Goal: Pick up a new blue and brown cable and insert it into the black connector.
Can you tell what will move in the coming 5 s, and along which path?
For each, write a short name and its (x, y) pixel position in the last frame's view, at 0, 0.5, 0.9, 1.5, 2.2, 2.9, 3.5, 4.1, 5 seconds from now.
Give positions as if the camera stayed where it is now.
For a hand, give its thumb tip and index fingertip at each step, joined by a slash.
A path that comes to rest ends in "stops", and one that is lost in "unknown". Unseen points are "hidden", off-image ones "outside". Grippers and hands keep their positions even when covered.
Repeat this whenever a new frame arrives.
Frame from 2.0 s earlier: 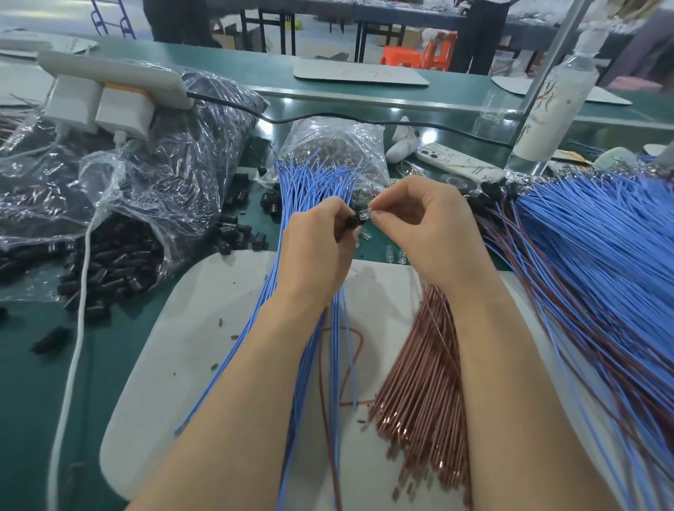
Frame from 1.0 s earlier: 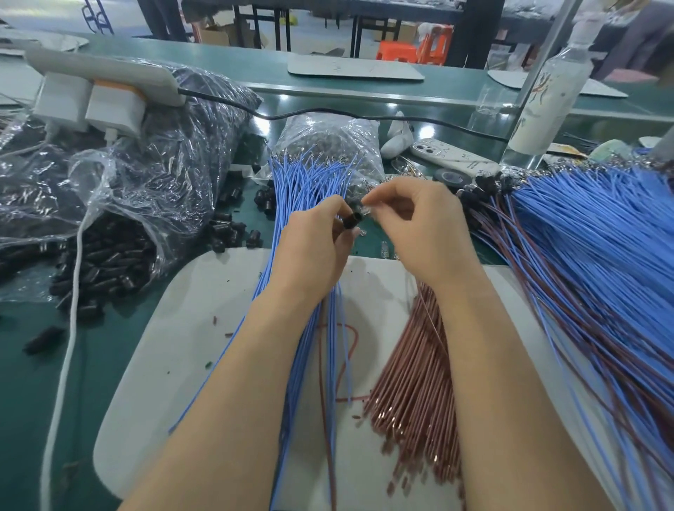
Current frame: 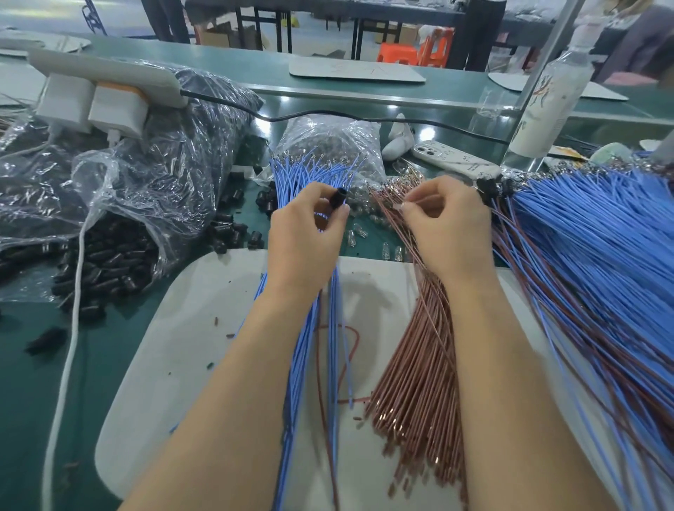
black connector with blue and brown wires: (337, 199) (336, 195) (338, 197) (342, 214) (350, 213) (353, 212) (356, 210) (369, 221) (352, 212)
left hand: (345, 203)/(342, 196) (348, 196)/(343, 199) (349, 197)/(345, 200) (347, 217)/(353, 207) (349, 219)/(363, 209) (347, 226)/(359, 232) (349, 217)/(360, 221) (365, 229)/(372, 227) (348, 221)/(354, 208)
right hand: (405, 201)/(402, 199) (413, 231)/(399, 212) (405, 230)/(394, 207) (393, 206)/(392, 205) (367, 208)/(359, 202) (357, 215)/(358, 206) (375, 201)/(372, 200) (381, 211)/(379, 211) (384, 196)/(383, 199)

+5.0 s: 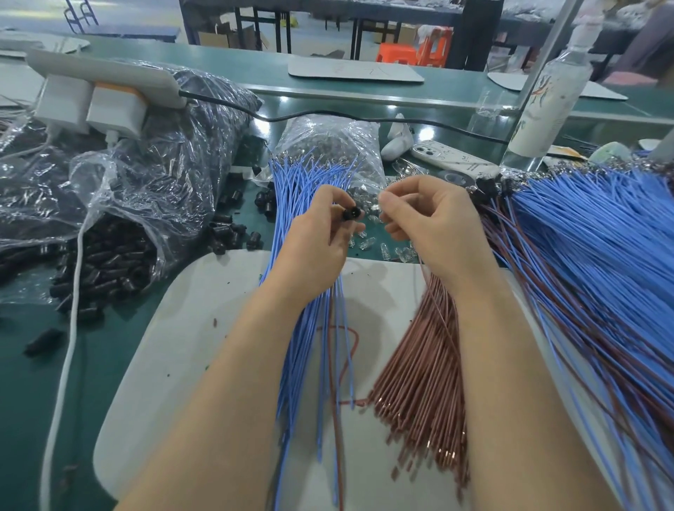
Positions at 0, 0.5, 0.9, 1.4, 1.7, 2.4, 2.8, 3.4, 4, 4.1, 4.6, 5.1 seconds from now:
black connector with blue and brown wires: (351, 213) (356, 212) (358, 215) (349, 219) (352, 211) (352, 213) (357, 215) (362, 234) (364, 237) (363, 236) (366, 231) (370, 216)
left hand: (347, 221)/(353, 208) (351, 216)/(363, 208) (358, 220)/(363, 206) (350, 224)/(352, 227) (349, 223)/(349, 222) (348, 218)/(350, 219) (349, 215)/(350, 218) (367, 236)/(366, 231) (368, 239)/(369, 233) (370, 237)/(368, 237) (372, 234)/(373, 238) (373, 221)/(370, 228)
right hand: (383, 196)/(382, 200) (387, 195)/(375, 190) (361, 208)/(369, 207) (355, 206)/(363, 210) (387, 202)/(377, 195) (373, 204)/(368, 200) (373, 203)/(367, 204) (375, 223)/(371, 221) (375, 224)/(376, 227) (374, 222)/(375, 228) (371, 218)/(371, 232) (375, 199)/(376, 217)

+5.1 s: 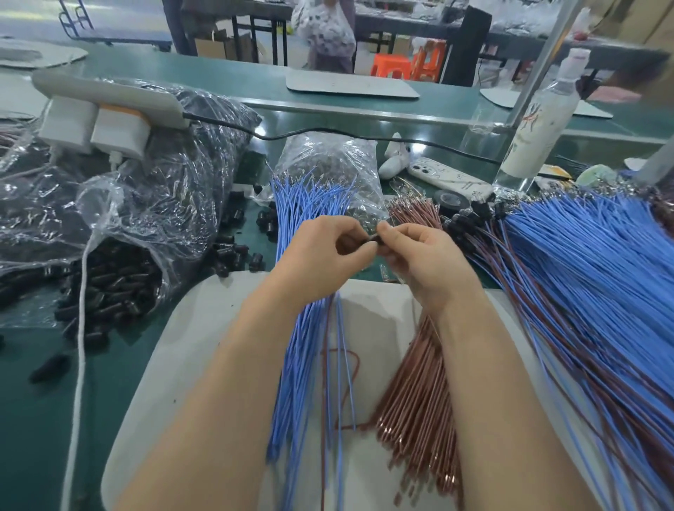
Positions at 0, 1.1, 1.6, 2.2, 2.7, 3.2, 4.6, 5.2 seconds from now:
black connector with blue and brown wires: (370, 240) (347, 219) (346, 216) (351, 228) (344, 206) (343, 214) (357, 243) (356, 239)
left hand: (373, 245)/(369, 251) (353, 218)/(354, 232) (347, 222)/(350, 215) (353, 238)/(358, 226) (348, 210)/(352, 199) (349, 218)/(348, 213) (354, 257)/(360, 254) (355, 248)/(359, 247)
right hand: (374, 223)/(376, 241) (404, 200)/(397, 226) (396, 231)/(385, 223) (379, 220)/(379, 211) (386, 234)/(377, 225) (377, 232)/(377, 229) (347, 249)/(357, 241) (375, 231)/(371, 224)

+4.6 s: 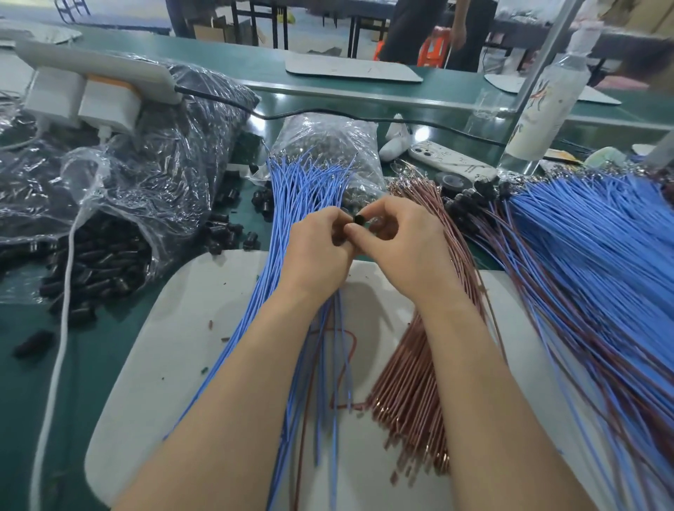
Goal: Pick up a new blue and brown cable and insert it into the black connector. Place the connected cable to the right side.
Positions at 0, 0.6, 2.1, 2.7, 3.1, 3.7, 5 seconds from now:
black connector with blue and brown wires: (356, 221) (355, 217) (359, 232) (387, 27) (522, 85) (500, 190) hidden
small clear bulb: hidden (370, 206) hidden outside hidden hidden hidden
left hand: (353, 237)/(359, 233) (354, 226)/(358, 224) (363, 236)/(362, 233) (415, 34)/(408, 57) (551, 93)/(552, 116) (494, 176)/(491, 190) (327, 149)/(325, 144)
right hand: (346, 226)/(356, 218) (375, 206)/(371, 197) (373, 216)/(372, 222) (397, 151)/(344, 164) (623, 210)/(621, 220) (496, 204)/(506, 194) (320, 130)/(321, 158)

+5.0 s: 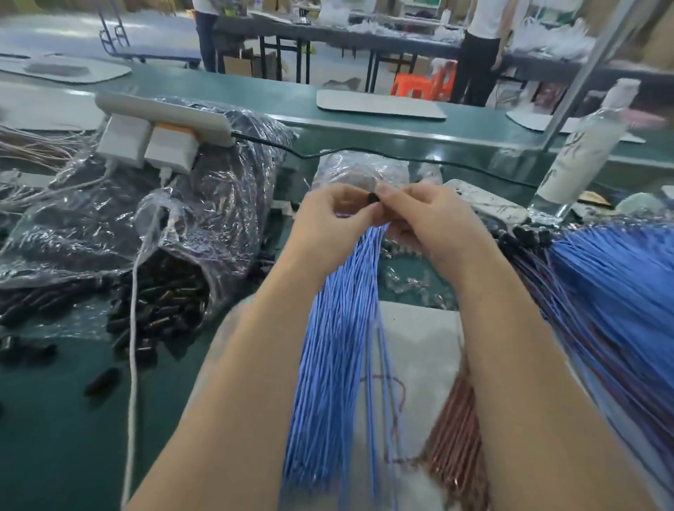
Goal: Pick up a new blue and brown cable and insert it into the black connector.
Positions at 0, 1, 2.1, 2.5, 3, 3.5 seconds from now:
black connector: (373, 199) (367, 238) (415, 281) (415, 272) (410, 256) (416, 260)
single blue wire: hidden (468, 246) (516, 230) (521, 229) (520, 229) (514, 240)
left hand: (381, 202)/(379, 198) (376, 243)/(373, 240) (422, 287)/(419, 280) (423, 281)/(419, 273) (414, 265)/(414, 260) (422, 276)/(422, 263)
right hand: (374, 184)/(373, 208) (449, 244)/(456, 237) (483, 237)/(484, 233) stops

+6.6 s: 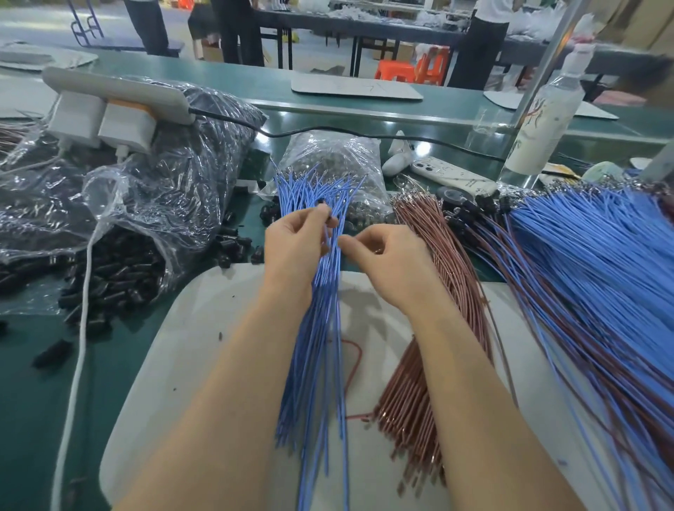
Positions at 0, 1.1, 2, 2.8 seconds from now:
black connector: (321, 204) (390, 254) (359, 225) (362, 241)
single blue wire: (321, 316) (357, 348) (317, 352) (308, 353)
single brown wire: hidden (467, 196) (472, 189) (480, 175)
left hand: (325, 209)/(335, 218) (390, 253)/(397, 253) (360, 232)/(364, 227) (363, 243)/(366, 236)
right hand: (339, 237)/(346, 252) (464, 194)/(455, 193) (459, 193)/(451, 193) (462, 182)/(462, 179)

